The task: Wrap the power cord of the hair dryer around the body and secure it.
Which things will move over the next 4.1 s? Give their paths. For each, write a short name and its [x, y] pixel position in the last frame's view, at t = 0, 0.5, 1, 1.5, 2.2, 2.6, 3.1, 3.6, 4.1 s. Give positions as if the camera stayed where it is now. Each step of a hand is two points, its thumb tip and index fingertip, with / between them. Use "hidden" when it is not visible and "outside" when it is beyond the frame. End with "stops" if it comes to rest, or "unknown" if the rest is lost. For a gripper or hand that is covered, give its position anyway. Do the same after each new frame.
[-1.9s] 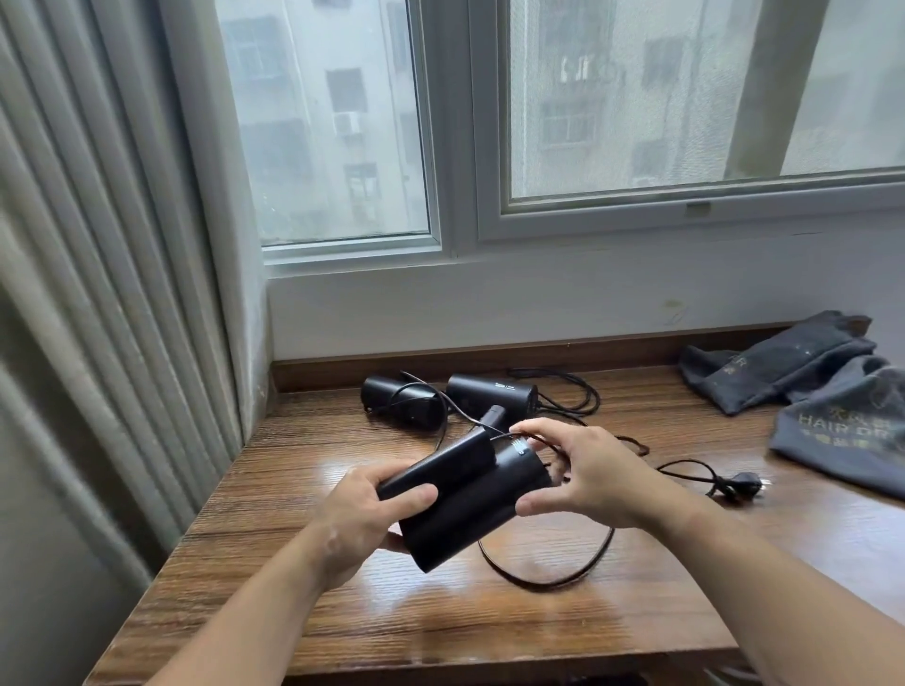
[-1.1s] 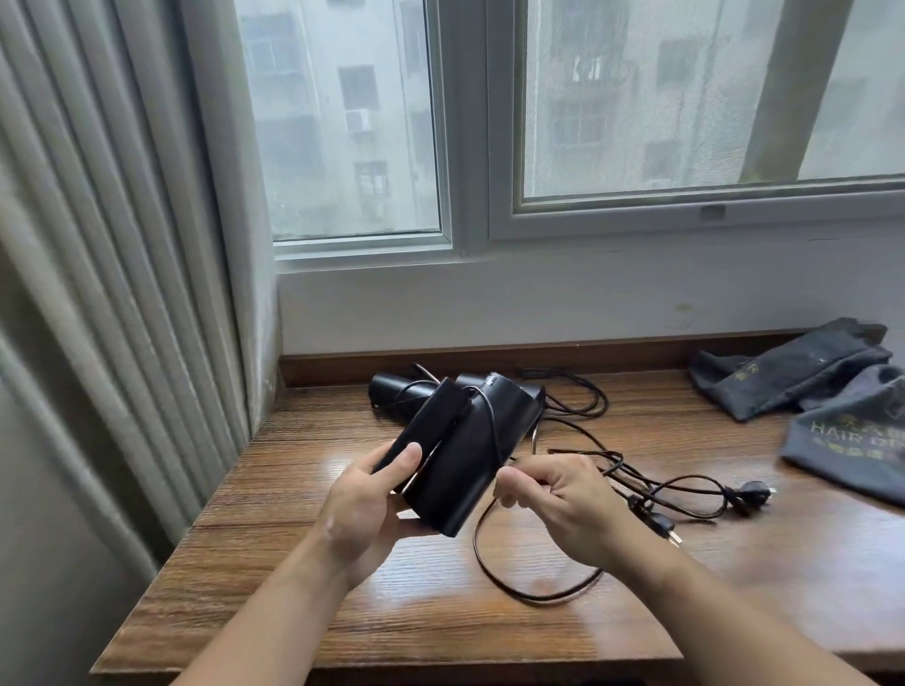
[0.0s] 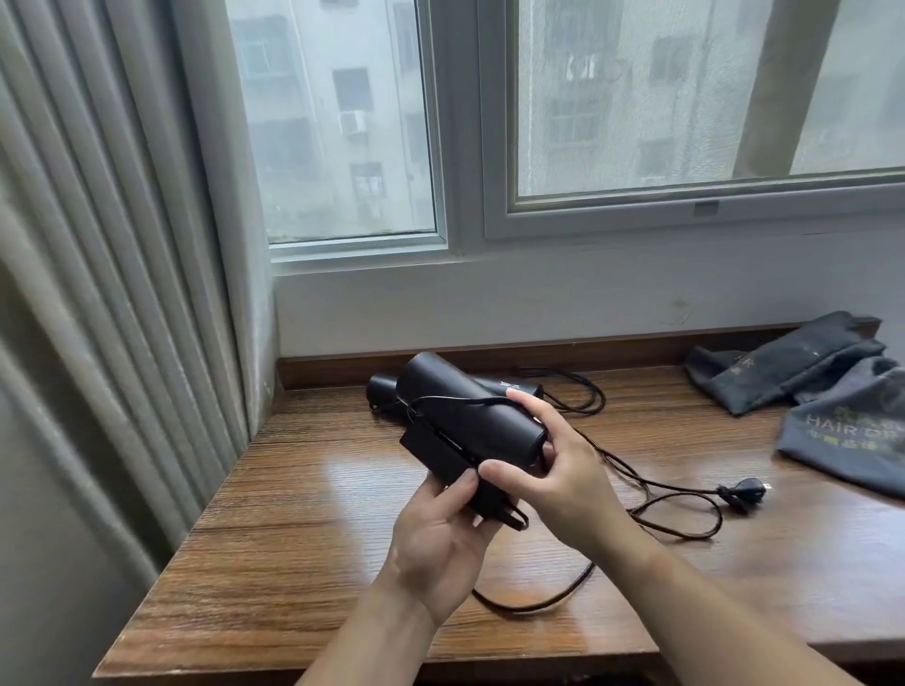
black folding hair dryer: [467, 427] [481, 473] [481, 505] [501, 477] [398, 404] [387, 400] [395, 404] [421, 437] [485, 510]
left hand: [475, 472]/[494, 450] [457, 484]/[449, 409] [449, 517]/[445, 444] [456, 501]/[452, 417] [354, 416]/[351, 388] [367, 413]/[336, 394] [385, 411]/[345, 398] [415, 454]/[378, 421] [456, 539]/[446, 456]
right hand: [486, 471]/[505, 390] [519, 496]/[502, 422] [538, 418]/[519, 415] [518, 456]/[497, 443] [523, 461]/[515, 460] [490, 503]/[496, 508] [467, 537]/[455, 528] [480, 469]/[476, 474] [473, 439]/[492, 427]

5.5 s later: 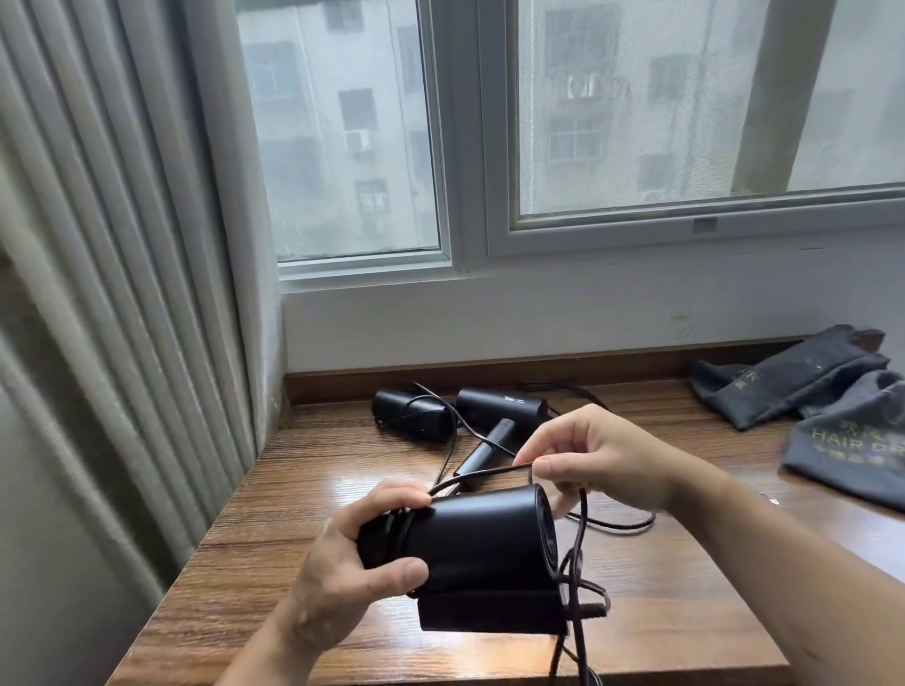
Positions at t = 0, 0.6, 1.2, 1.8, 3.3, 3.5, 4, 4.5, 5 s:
black folding hair dryer: [474, 554] [418, 507] [343, 430] [337, 415] [421, 574] [409, 570] [356, 439] [297, 423] [299, 424]
left hand: [434, 564]/[431, 505] [370, 542]/[369, 475] [314, 454]/[293, 424] [325, 423]/[291, 408] [380, 570]/[385, 513] [359, 575]/[372, 512] [307, 463]/[300, 429] [268, 430]/[249, 427] [275, 424]/[260, 429]
right hand: [527, 468]/[516, 470] [539, 467]/[528, 465] [521, 502]/[520, 507] [473, 567]/[439, 546] [517, 468]/[525, 470] [518, 473]/[523, 475] [528, 503]/[535, 522] [527, 536]/[514, 538] [468, 599]/[461, 598]

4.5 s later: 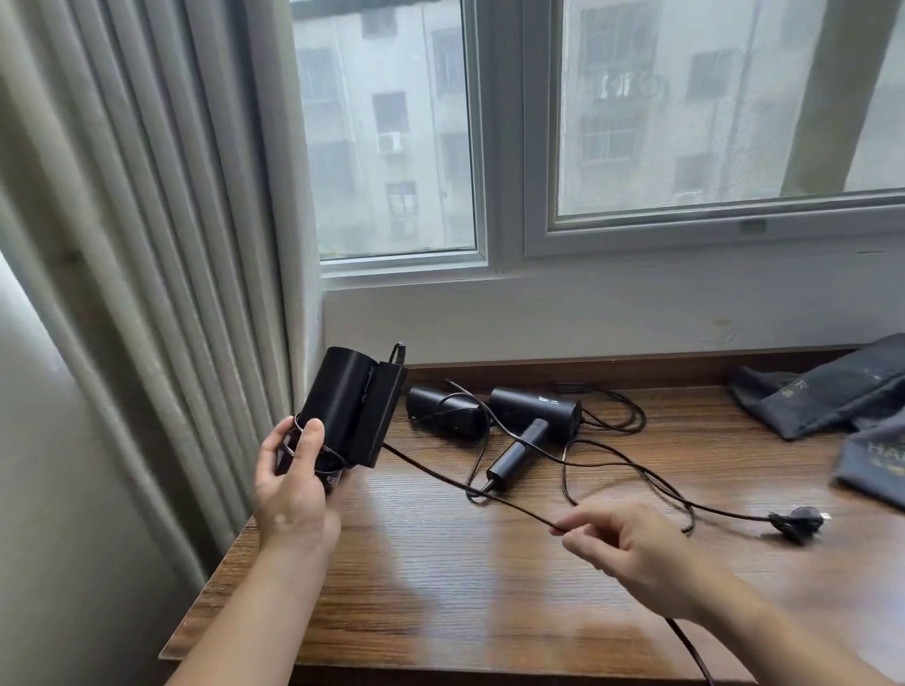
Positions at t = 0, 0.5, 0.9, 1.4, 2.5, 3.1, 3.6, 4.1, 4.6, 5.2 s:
black folding hair dryer: [344, 413] [346, 414] [402, 435] [491, 530] [390, 445] [379, 427] [453, 464] [519, 551] [510, 588] [427, 419]
left hand: [316, 420]/[298, 415] [321, 414]/[306, 419] [393, 445]/[369, 414] [481, 560]/[474, 491] [358, 457]/[377, 430] [354, 432]/[336, 432] [443, 488]/[421, 439] [505, 584]/[499, 509] [462, 591]/[475, 509] [390, 438]/[381, 415]
right hand: [565, 534]/[552, 536] [511, 590]/[501, 590] [497, 543]/[490, 545] [542, 421]/[536, 421] [605, 468]/[600, 471] [517, 566]/[504, 563] [528, 521]/[523, 525] [532, 472]/[540, 470] [584, 466]/[578, 468] [562, 536]/[551, 545]

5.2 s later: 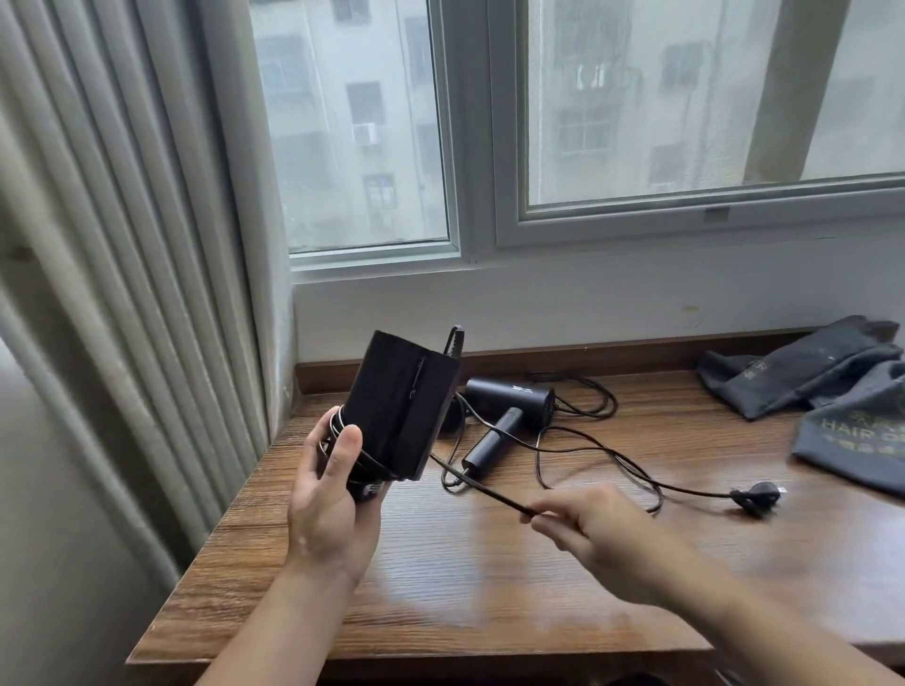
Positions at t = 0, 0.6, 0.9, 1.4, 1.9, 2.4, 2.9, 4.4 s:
black folding hair dryer: [396, 410] [409, 427] [443, 452] [485, 520] [523, 598] [504, 568] [500, 522] [465, 493]
left hand: [358, 430]/[350, 407] [403, 438]/[363, 413] [430, 483]/[398, 432] [484, 563]/[454, 472] [474, 617]/[485, 520] [459, 566]/[475, 493] [458, 537]/[462, 469] [466, 468]/[485, 462]
right hand: [531, 520]/[521, 529] [458, 592]/[452, 580] [486, 531]/[503, 543] [518, 481]/[531, 472] [532, 489]/[536, 480] [549, 481]/[541, 468] [555, 546]/[524, 457] [523, 527]/[501, 466]

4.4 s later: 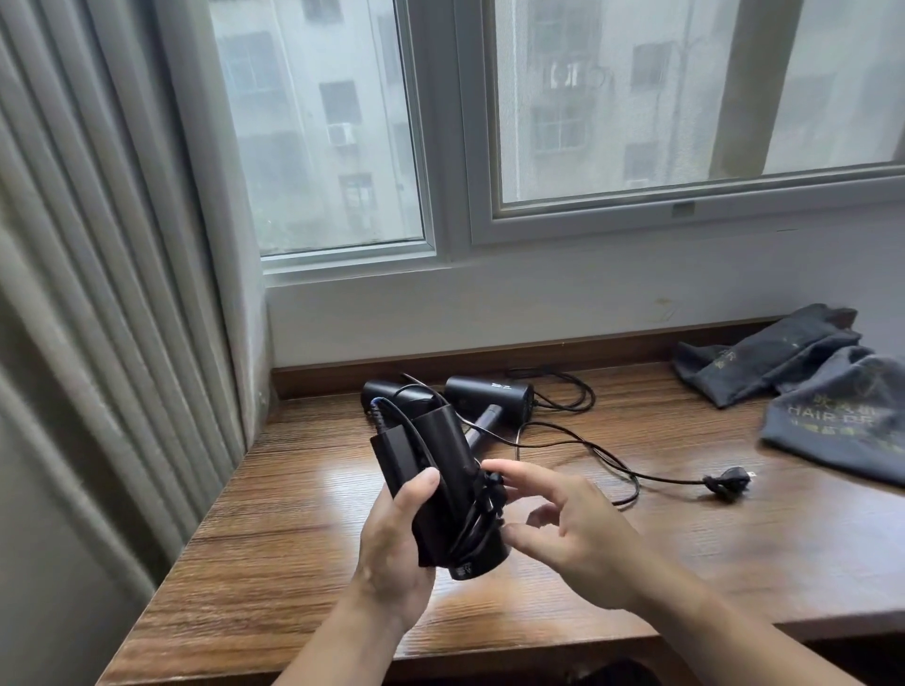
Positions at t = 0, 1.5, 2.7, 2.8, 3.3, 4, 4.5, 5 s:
black folding hair dryer: [443, 492] [463, 521] [455, 538] [454, 540] [464, 542] [466, 543] [467, 545] [460, 555]
left hand: [442, 468]/[463, 460] [444, 515]/[448, 510] [426, 513]/[439, 506] [429, 510]/[440, 504] [439, 505]/[442, 506] [439, 511]/[449, 506] [439, 512]/[445, 521] [456, 559]/[443, 550]
right hand: [502, 524]/[477, 464] [493, 526]/[480, 500] [471, 503]/[449, 491] [460, 516]/[446, 493] [455, 511]/[451, 498] [459, 506]/[450, 504] [461, 505]/[453, 507] [462, 510]/[442, 515]

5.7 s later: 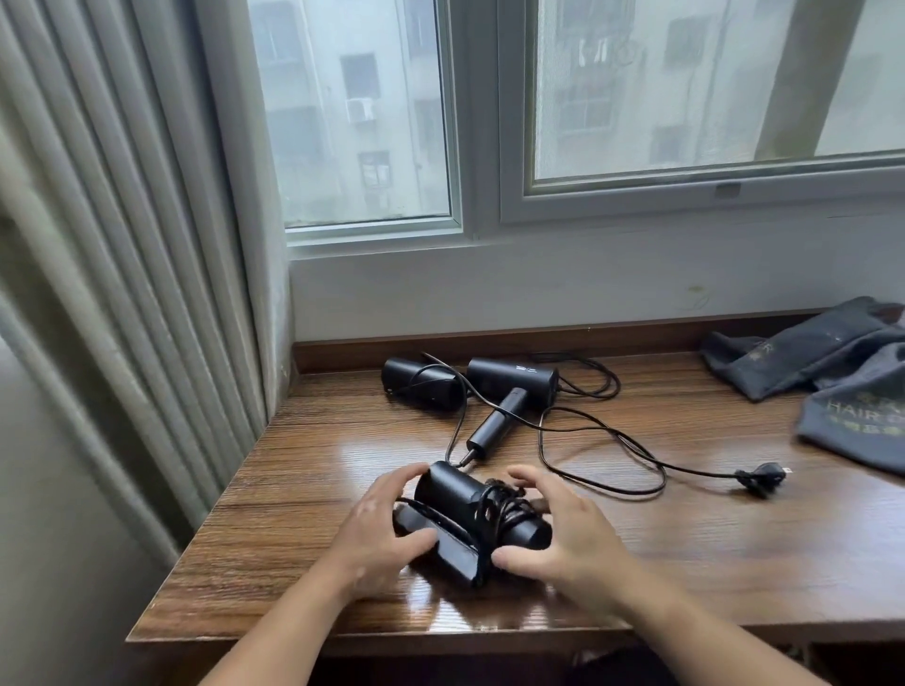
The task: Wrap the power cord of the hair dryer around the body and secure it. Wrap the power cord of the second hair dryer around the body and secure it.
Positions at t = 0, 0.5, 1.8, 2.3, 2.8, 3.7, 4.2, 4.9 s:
black folding hair dryer: [471, 519] [484, 539] [655, 360] stops
black hair dryer with white logo: [512, 386] [512, 386] [511, 385] [489, 417] [476, 474] [464, 497] [503, 515] [515, 487]
left hand: [437, 533]/[436, 464] [466, 601]/[457, 476] [559, 390]/[543, 367] [533, 427]/[523, 397] [500, 506]/[494, 432] [433, 559]/[425, 526] [462, 570]/[457, 526] [448, 524]/[392, 480]
right hand: [493, 561]/[501, 473] [512, 620]/[516, 472] [650, 386]/[690, 338] [620, 400]/[652, 340] [511, 508]/[512, 444] [530, 454]/[542, 448] [556, 455]/[560, 442] [494, 502]/[514, 491]

